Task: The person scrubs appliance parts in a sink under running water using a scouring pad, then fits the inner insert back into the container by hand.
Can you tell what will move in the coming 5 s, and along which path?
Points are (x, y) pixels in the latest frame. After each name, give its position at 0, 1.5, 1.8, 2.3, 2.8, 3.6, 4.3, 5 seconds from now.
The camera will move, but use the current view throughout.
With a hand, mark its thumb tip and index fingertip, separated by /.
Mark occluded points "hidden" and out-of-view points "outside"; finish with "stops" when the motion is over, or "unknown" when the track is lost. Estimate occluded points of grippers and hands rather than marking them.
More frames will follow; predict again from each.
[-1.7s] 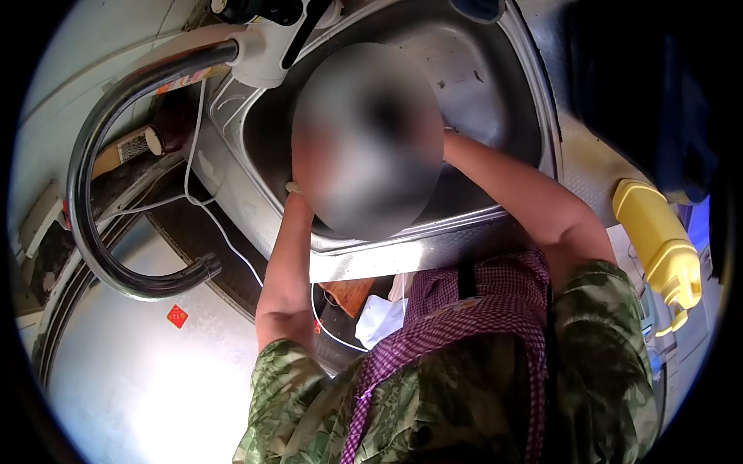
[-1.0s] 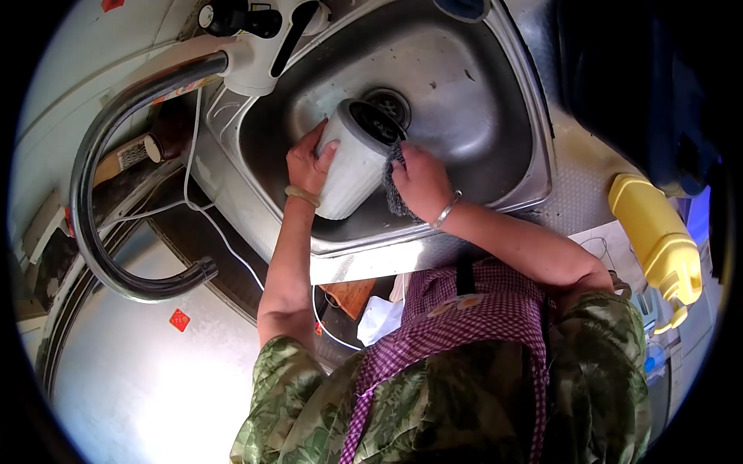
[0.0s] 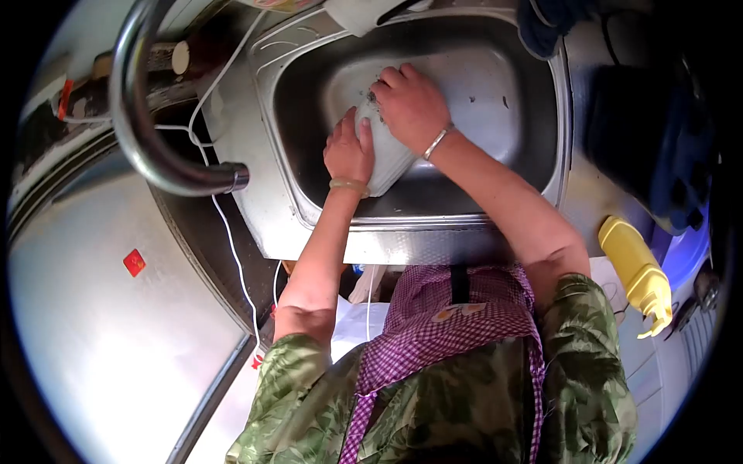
white cylindrical container with slotted insert: (381, 145) (365, 125) (365, 125) (388, 142) (375, 115) (387, 112) (396, 111) (384, 106)
steel wool scouring pad: (376, 97) (391, 108) (376, 102) (445, 126) (393, 100) (442, 175) (460, 188) (422, 205)
left hand: (367, 125)/(352, 107) (348, 116)/(328, 117) (341, 123)/(337, 124) (339, 135)/(365, 136) (355, 119)/(318, 110) (349, 109)/(336, 96) (356, 112)/(347, 99) (343, 111)/(337, 99)
right hand: (388, 107)/(379, 92) (395, 108)/(388, 91) (382, 98)/(374, 84) (429, 106)/(422, 102) (400, 76)/(394, 52) (461, 140)/(454, 118) (495, 133)/(494, 109) outside

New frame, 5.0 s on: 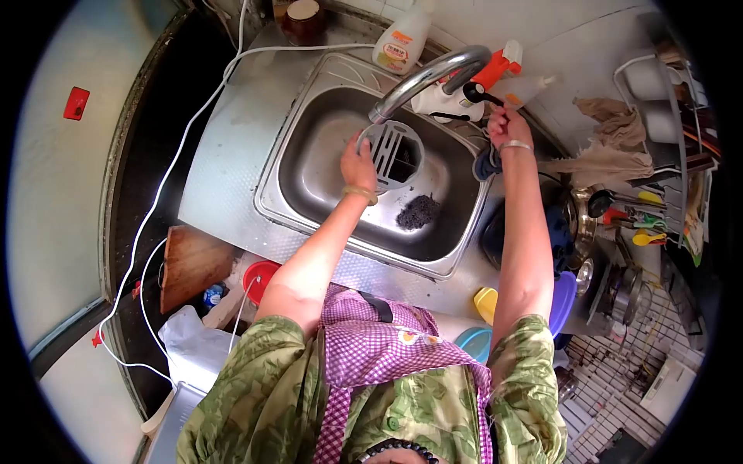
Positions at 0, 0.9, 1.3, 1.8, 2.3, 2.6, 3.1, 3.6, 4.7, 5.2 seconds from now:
white cylindrical container with slotted insert: (390, 155) (383, 159) (373, 170) (368, 170) (371, 163) (373, 163) (373, 162) (376, 165) (393, 161) (387, 167)
steel wool scouring pad: (417, 212) (417, 212) (417, 212) (417, 212) (409, 204) (406, 201) (441, 164) (385, 139) (384, 165) (384, 145)
left hand: (366, 142)/(362, 132) (367, 130)/(367, 130) (349, 151)/(347, 139) (341, 153)/(337, 143) (345, 145)/(342, 136) (343, 147)/(328, 137) (331, 143)/(332, 136) (348, 154)/(345, 143) (357, 149)/(360, 144) (362, 149)/(362, 141)
right hand: (503, 100)/(499, 103) (401, 174)/(408, 157) (393, 171)/(400, 160) (406, 179)/(418, 166) (405, 197)/(414, 183) (409, 170)/(418, 155) (439, 169)/(446, 158) (380, 152)/(381, 131) (384, 180)/(387, 155) (380, 157)/(386, 130)

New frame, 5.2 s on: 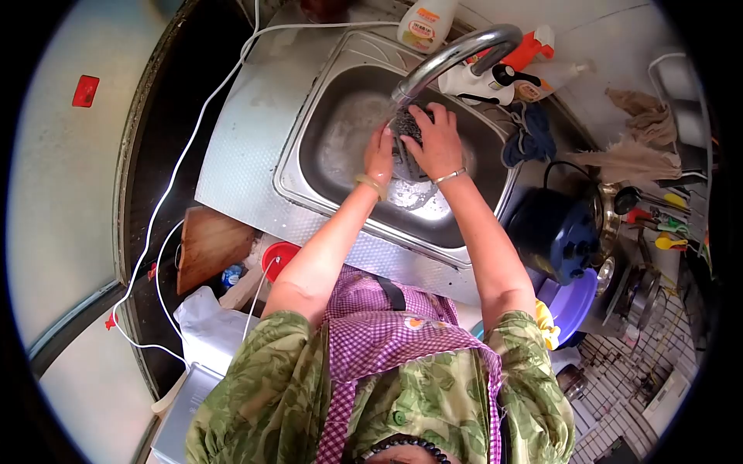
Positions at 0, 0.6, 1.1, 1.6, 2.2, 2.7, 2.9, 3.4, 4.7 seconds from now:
white cylindrical container with slotted insert: (412, 148) (411, 141) (411, 138) (409, 130) (402, 129) (396, 142) (392, 142) (394, 142) (409, 132)
steel wool scouring pad: (410, 125) (413, 142) (426, 147) (443, 122) (447, 128) (430, 115) (423, 119) (404, 129) (359, 120)
left hand: (386, 130)/(387, 122) (372, 117)/(379, 119) (387, 120)/(383, 111) (378, 125)/(368, 112) (378, 120)/(357, 110) (376, 133)/(358, 116) (376, 136)/(357, 120) (380, 132)/(363, 123) (365, 127)/(369, 120)
right hand: (406, 138)/(412, 111) (411, 156)/(417, 131) (418, 157)/(433, 137) (433, 127)/(445, 112) (445, 127)/(457, 121) (418, 115)/(431, 103) (395, 114)/(397, 97) (406, 130)/(411, 109) (362, 128)/(364, 104)

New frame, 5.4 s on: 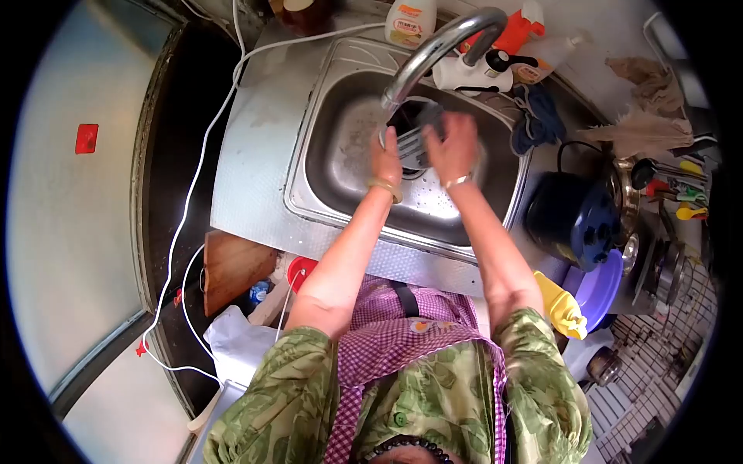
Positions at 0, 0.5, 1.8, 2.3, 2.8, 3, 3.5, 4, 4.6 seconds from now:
white cylindrical container with slotted insert: (413, 135) (418, 134) (393, 143) (381, 141) (370, 145) (375, 151) (399, 141) (432, 155) (397, 130)
steel wool scouring pad: (434, 121) (460, 123) (427, 180) stops
left hand: (393, 127)/(381, 125) (405, 131)/(384, 125) (354, 149)/(355, 136) (332, 145)/(337, 135) (332, 166)/(324, 143) (341, 173)/(338, 148) (353, 149)/(330, 122) (348, 130)/(375, 130) (346, 145)/(371, 144)
right hand: (431, 131)/(443, 112) (454, 121)/(469, 111) (454, 120)/(433, 121) (442, 108)/(426, 104) (418, 97)/(403, 96) (415, 103)/(402, 105) (465, 123)/(445, 101) (501, 152)/(492, 118) (439, 82)/(425, 77)

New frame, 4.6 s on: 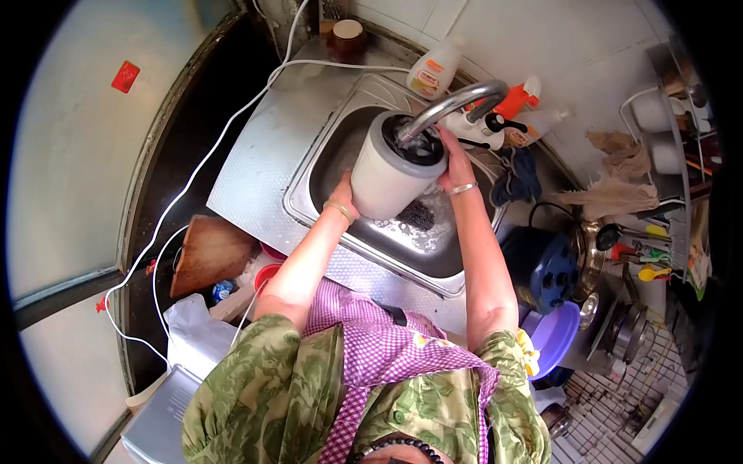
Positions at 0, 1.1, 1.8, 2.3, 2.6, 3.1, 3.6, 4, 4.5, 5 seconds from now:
white cylindrical container with slotted insert: (397, 164) (403, 181) (382, 167) (407, 174) (415, 183) (399, 155) (374, 156) (374, 157) (391, 172) (420, 197)
curved chrome faucet spout: (455, 100) (455, 100) (455, 100) (455, 100) (455, 100) (455, 100) (455, 100) (455, 100) (489, 145) (497, 149)
left hand: (350, 167)/(370, 171) (343, 148)/(355, 155) (322, 148)/(336, 153) (363, 157)/(346, 154) (383, 163)/(368, 158) (347, 156)/(375, 158) (334, 168)/(356, 158) (338, 172)/(360, 164) (335, 178)/(358, 175) (363, 172)/(382, 179)
right hand: (443, 130)/(432, 124) (458, 148)/(439, 157) (432, 111)/(422, 114) (457, 166)/(447, 155) (463, 182)/(460, 167) (442, 151)/(428, 143) (455, 137)/(451, 137) (497, 133)/(494, 131) (502, 147)/(468, 156) (465, 191)/(477, 172)

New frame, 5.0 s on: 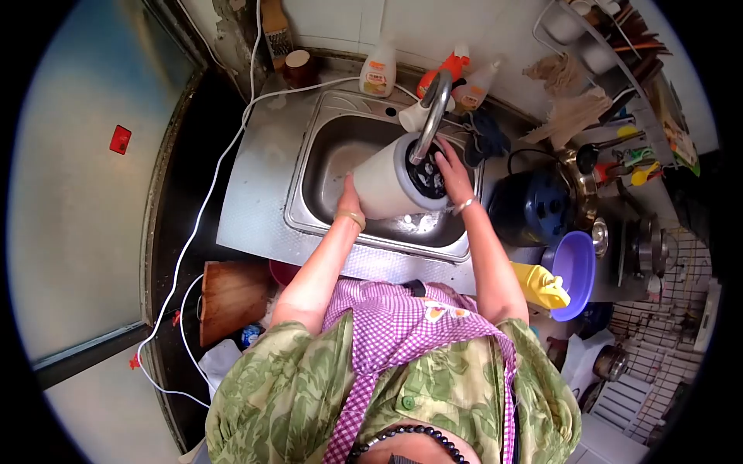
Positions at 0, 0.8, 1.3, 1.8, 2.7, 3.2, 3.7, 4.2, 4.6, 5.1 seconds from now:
white cylindrical container with slotted insert: (401, 177) (417, 174) (399, 204) (407, 213) (411, 208) (409, 212) (388, 196) (362, 186) (357, 188) (368, 186)
left hand: (346, 173)/(365, 177) (382, 164)/(373, 148) (377, 175)/(370, 178) (396, 189)/(385, 182) (367, 187)/(364, 196) (395, 202)/(370, 193) (370, 182)/(352, 180) (368, 208)/(334, 172) (357, 214)/(331, 176) (340, 196)/(323, 178)
right hand: (435, 156)/(440, 139) (449, 161)/(447, 150) (418, 176)/(415, 171) (408, 181)/(406, 177) (416, 187)/(417, 176) (432, 200)/(447, 194) (420, 185)/(423, 185) (404, 178)/(390, 180) (398, 187)/(383, 191) (405, 187)/(396, 192)

